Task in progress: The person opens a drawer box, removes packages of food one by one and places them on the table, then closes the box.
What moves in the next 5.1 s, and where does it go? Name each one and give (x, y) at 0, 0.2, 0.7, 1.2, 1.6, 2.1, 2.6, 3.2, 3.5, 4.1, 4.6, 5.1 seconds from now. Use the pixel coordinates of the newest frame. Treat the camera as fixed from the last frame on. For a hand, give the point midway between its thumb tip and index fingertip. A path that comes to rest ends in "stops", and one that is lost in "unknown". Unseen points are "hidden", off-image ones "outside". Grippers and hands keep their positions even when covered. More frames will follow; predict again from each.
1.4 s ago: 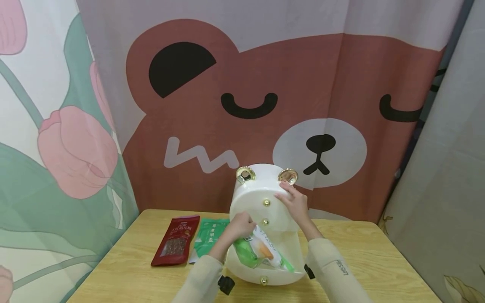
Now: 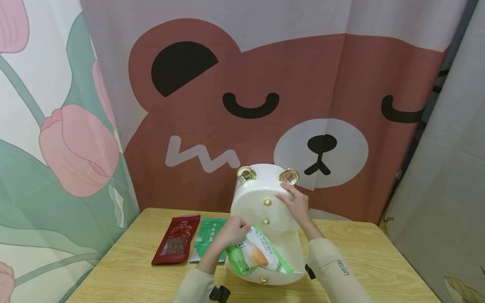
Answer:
green and white corn starch bag: (255, 254) (254, 255) (250, 257) (244, 260) (241, 262) (237, 266) (234, 269) (226, 274) (223, 276) (215, 278) (209, 283) (204, 285)
left hand: (251, 232) (249, 234) (245, 236) (243, 235) (237, 240) (233, 245) (232, 247) (225, 250) (221, 253) (213, 254) (206, 260) (198, 264)

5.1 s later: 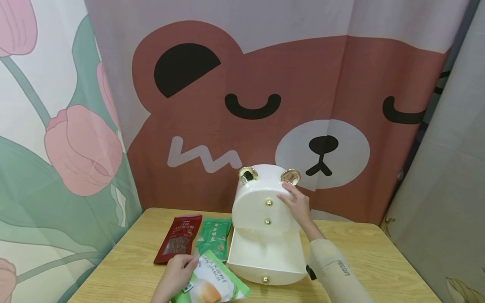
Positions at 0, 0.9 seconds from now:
left hand: (200, 263) (189, 266)

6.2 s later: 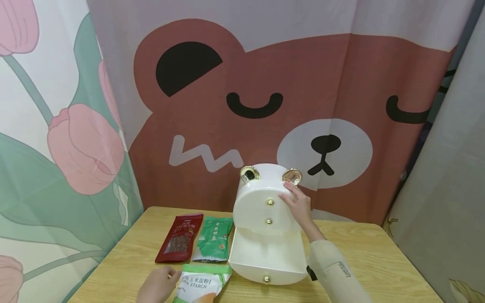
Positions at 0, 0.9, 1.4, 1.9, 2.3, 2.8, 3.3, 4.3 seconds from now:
left hand: (180, 279) (197, 270) (214, 270) (230, 273) (240, 276) (252, 281) (259, 284) (271, 301)

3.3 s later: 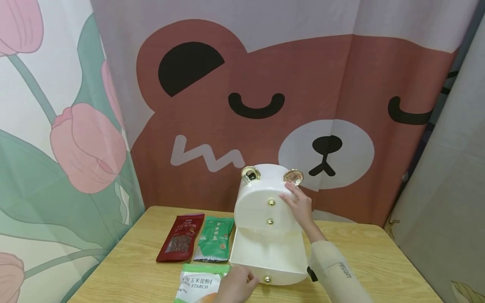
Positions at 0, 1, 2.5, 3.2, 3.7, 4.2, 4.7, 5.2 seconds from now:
left hand: (259, 284) (271, 301) (271, 287) (269, 283) (271, 283) (272, 281) (271, 278) (273, 275)

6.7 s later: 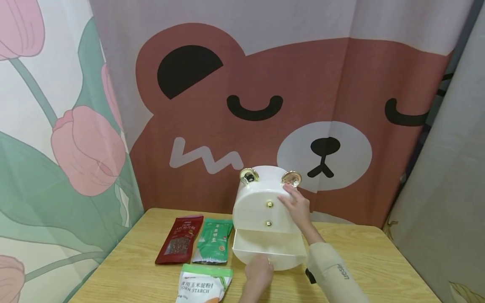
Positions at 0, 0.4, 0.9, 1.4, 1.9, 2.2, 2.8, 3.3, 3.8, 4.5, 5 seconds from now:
left hand: (271, 268) (270, 266) (269, 264) (269, 264) (269, 261) stops

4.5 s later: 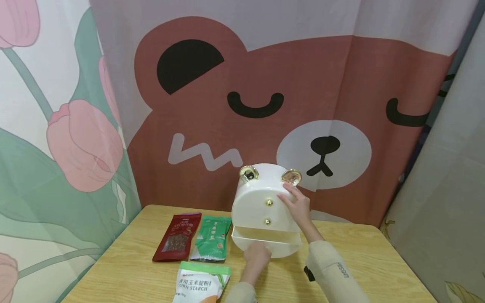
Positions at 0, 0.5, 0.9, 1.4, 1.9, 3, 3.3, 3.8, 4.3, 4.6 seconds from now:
left hand: (266, 255) (267, 256) (268, 256) (268, 255) (268, 254) (271, 249) stops
right hand: (284, 190) (281, 191) (272, 190) (269, 189) unknown

